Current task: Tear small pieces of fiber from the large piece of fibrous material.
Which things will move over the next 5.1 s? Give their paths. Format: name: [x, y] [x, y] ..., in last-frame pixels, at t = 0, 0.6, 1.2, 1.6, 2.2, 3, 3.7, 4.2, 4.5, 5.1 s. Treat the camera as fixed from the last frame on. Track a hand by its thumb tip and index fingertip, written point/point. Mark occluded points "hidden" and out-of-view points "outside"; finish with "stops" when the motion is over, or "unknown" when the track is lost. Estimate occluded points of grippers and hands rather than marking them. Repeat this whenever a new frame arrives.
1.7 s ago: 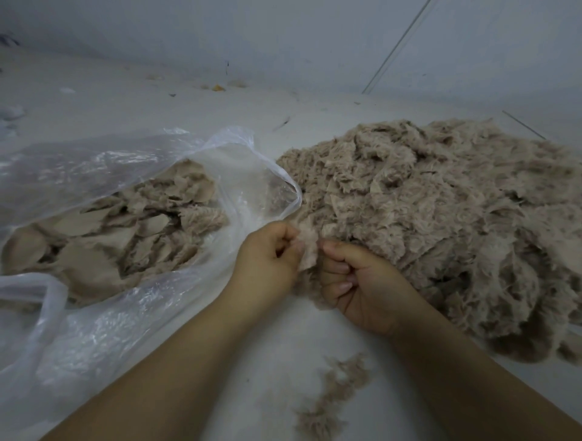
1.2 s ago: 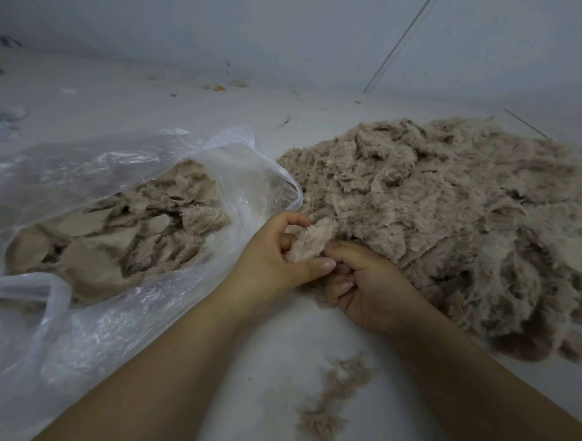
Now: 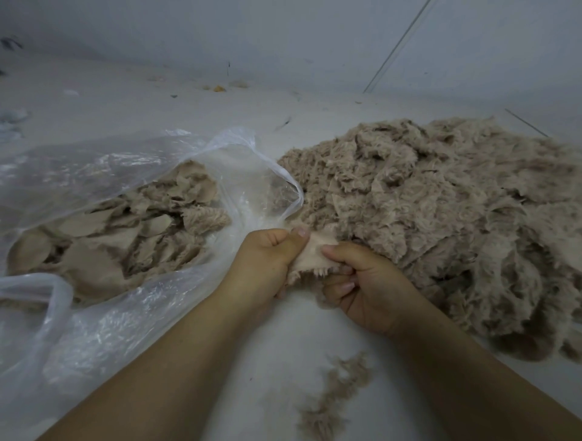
small beige frayed fabric piece: [312, 255] [313, 260] [325, 257] [327, 263] [322, 278] [327, 255] [320, 254] [309, 253] [301, 238] [199, 197]
left hand: [307, 226]/[303, 260] [283, 222]/[293, 247] [318, 260]/[307, 262] [312, 242]/[303, 259] [311, 240]/[307, 254] [307, 278]/[302, 276] [311, 245]/[299, 271] [316, 276]/[303, 277] [290, 224]/[292, 240] [315, 280]/[321, 278]
right hand: [322, 248]/[324, 251] [326, 242]/[313, 240] [329, 241]/[313, 246] [324, 237]/[296, 251] [316, 245]/[295, 264] [335, 238]/[332, 248] [338, 224]/[324, 244] [325, 240]/[303, 247] [326, 239]/[325, 254] [343, 226]/[349, 255]

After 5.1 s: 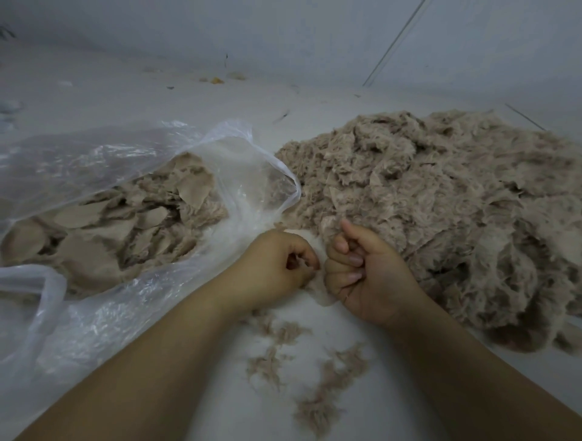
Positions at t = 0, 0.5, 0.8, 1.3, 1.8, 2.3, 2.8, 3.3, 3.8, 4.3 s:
small beige frayed fabric piece: hidden [312, 274] [314, 275] [312, 232] [317, 245] [311, 245] [310, 242] [306, 254] [309, 253] [314, 251]
left hand: [312, 273]/[318, 270] [284, 231]/[285, 235] [314, 263]/[313, 263] [301, 236]/[305, 233] [323, 240]/[304, 251] [305, 245]/[301, 248] [298, 233]/[304, 249] [298, 252]/[304, 247] [292, 251]/[292, 232] [307, 244]/[300, 232]
right hand: [340, 219]/[346, 247] [332, 227]/[319, 229] [335, 225]/[331, 235] [329, 223]/[322, 240] [321, 234]/[312, 239] [327, 228]/[335, 242] [321, 240]/[322, 240] [316, 235]/[311, 242] [316, 244]/[317, 251] [323, 237]/[316, 241]

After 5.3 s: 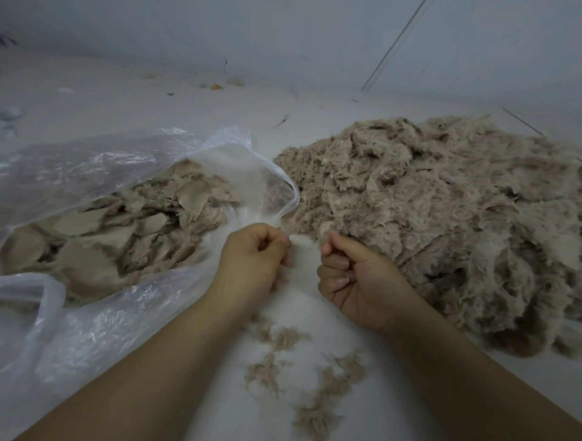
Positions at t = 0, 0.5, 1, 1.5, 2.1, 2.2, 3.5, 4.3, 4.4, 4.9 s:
small beige frayed fabric piece: hidden hidden hidden hidden [314, 245] [309, 248] [300, 254] [312, 255] [314, 258] [305, 248]
left hand: [283, 236]/[288, 250] [302, 268]/[319, 280] [295, 276]/[317, 271] [278, 230]/[291, 224] [308, 248]/[301, 262] [306, 264]/[295, 275] [285, 228]/[297, 231] [295, 232]/[295, 225] [311, 244]/[319, 238] [274, 224]/[285, 231]
right hand: [328, 231]/[327, 251] [337, 224]/[330, 247] [338, 223]/[332, 246] [339, 222]/[332, 245] [345, 223]/[332, 239] [344, 224]/[318, 227] [320, 241]/[333, 250] [320, 244]/[309, 244] [320, 245]/[301, 245] [320, 252]/[324, 256]

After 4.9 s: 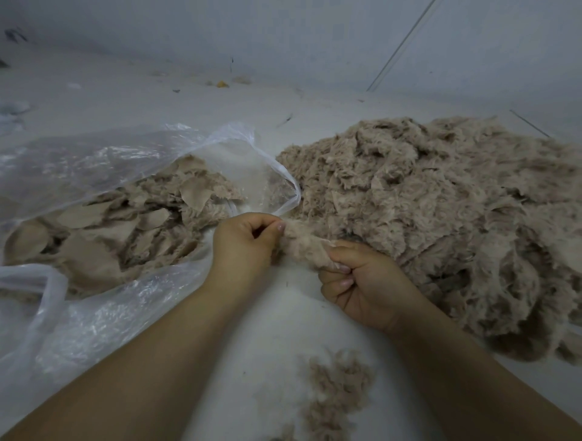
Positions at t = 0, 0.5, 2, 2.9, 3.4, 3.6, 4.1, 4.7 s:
small beige frayed fabric piece: [306, 246] [315, 262] [310, 248] [305, 238] [204, 183] stops
small beige frayed fabric piece: hidden hidden hidden hidden [291, 234] [299, 242] [299, 239] [298, 248]
left hand: [276, 221]/[287, 229] [318, 240]/[328, 245] [294, 218]/[301, 251] [313, 258]/[300, 268] [292, 240]/[285, 235] [289, 249]/[287, 258] [284, 220]/[290, 233] [296, 227]/[303, 241]
right hand: [322, 250]/[325, 254] [318, 252]/[321, 254] [319, 239]/[306, 241] [322, 237]/[321, 244] [325, 235]/[311, 250] [325, 238]/[301, 241] [316, 244]/[322, 246] [313, 251]/[319, 252]

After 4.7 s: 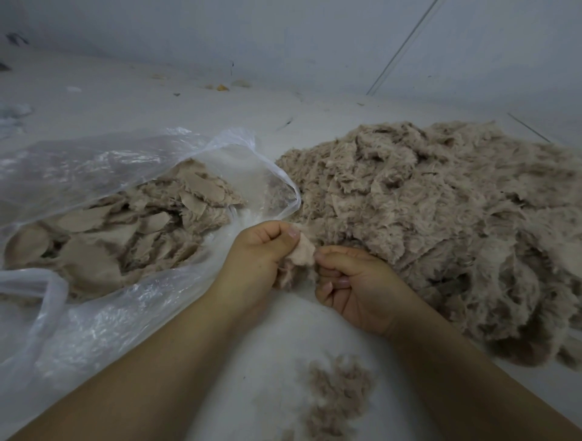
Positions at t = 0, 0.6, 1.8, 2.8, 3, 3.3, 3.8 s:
small beige frayed fabric piece: [298, 252] [277, 230] [311, 271] [324, 261] [321, 251] [318, 249] [319, 254]
left hand: [296, 231]/[303, 245] [259, 211]/[267, 230] [312, 233]/[310, 269] [282, 217]/[288, 243] [309, 263]/[309, 255] [325, 277]/[313, 281] [332, 309]/[301, 315]
right hand: [313, 255]/[319, 256] [318, 250]/[316, 253] [315, 244]/[301, 253] [324, 241]/[309, 248] [327, 234]/[302, 240] [327, 233]/[300, 244] [324, 235]/[306, 246]

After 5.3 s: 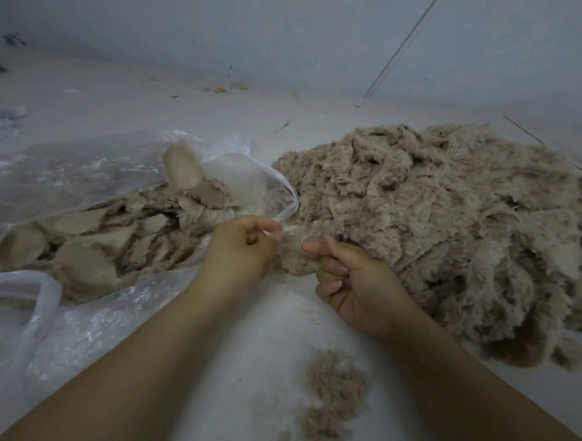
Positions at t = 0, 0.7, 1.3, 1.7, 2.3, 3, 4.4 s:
small beige frayed fabric piece: [182, 166] [197, 185] stops
small beige frayed fabric piece: hidden [278, 250] [297, 266] [310, 265] [312, 269] [313, 256] [306, 234]
left hand: [275, 231]/[277, 229] [276, 256]/[265, 256] [291, 220]/[295, 249] [300, 236]/[308, 261] [314, 248]/[307, 257] [331, 269]/[320, 283] [291, 236]/[296, 257]
right hand: [327, 237]/[303, 246] [322, 239]/[315, 245] [315, 248]/[310, 249] [325, 238]/[324, 252] [313, 275]/[331, 259] [309, 252]/[291, 254] [317, 240]/[314, 255]

